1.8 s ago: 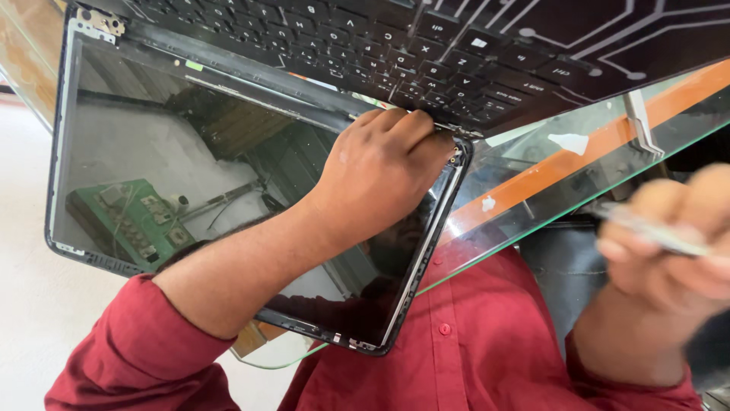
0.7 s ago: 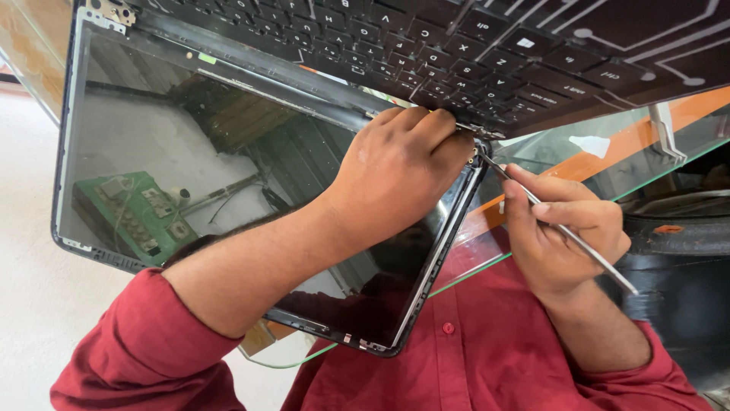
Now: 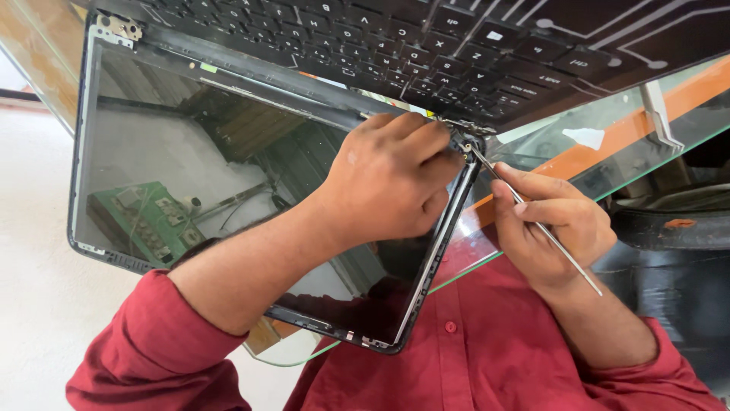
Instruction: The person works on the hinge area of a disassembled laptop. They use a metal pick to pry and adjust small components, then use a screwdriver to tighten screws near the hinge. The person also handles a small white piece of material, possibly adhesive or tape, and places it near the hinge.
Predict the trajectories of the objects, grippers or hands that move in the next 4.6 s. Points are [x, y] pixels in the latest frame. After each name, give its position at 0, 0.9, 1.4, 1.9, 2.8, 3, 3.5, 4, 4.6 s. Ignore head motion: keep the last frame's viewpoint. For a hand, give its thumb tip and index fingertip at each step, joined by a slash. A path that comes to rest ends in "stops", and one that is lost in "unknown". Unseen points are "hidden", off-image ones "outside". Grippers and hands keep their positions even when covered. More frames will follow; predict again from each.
silver metal tweezers: [538, 223] [530, 223] [554, 222] [586, 200] [724, 31] outside hidden hidden hidden
blue precision screwdriver: hidden hidden hidden hidden hidden [676, 20] [595, 115] [517, 207] [505, 213]
left hand: [444, 175]/[446, 165] [440, 179]/[449, 152] [442, 168]/[454, 149] [444, 166]/[455, 146] [432, 171]/[449, 148] [435, 167]/[450, 143] [436, 165]/[447, 148] [434, 169]/[444, 145] [435, 171]/[449, 142]
right hand: [492, 180]/[529, 201] [487, 179]/[522, 201] [498, 184]/[542, 198] [528, 170]/[575, 180] outside outside [724, 7]/[729, 11] [493, 183]/[515, 178] [481, 184]/[499, 184]

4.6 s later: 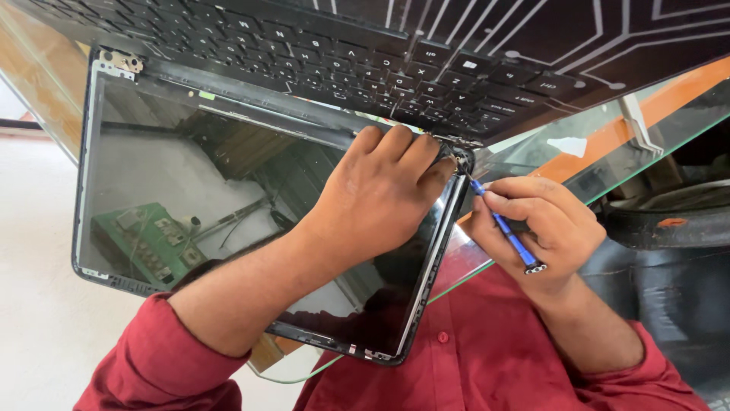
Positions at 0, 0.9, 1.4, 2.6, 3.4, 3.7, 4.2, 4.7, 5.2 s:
left hand: [432, 187]/[444, 158] [432, 194]/[432, 177] [432, 190]/[443, 161] stops

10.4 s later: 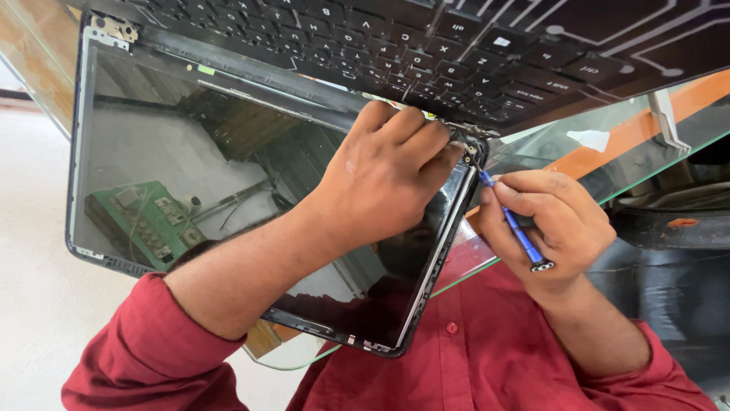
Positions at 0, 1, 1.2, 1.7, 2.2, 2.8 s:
left hand: [444, 170]/[453, 147] [448, 182]/[454, 153] [446, 186]/[448, 164] [445, 185]/[445, 167] [449, 174]/[446, 164] [451, 171]/[450, 159]

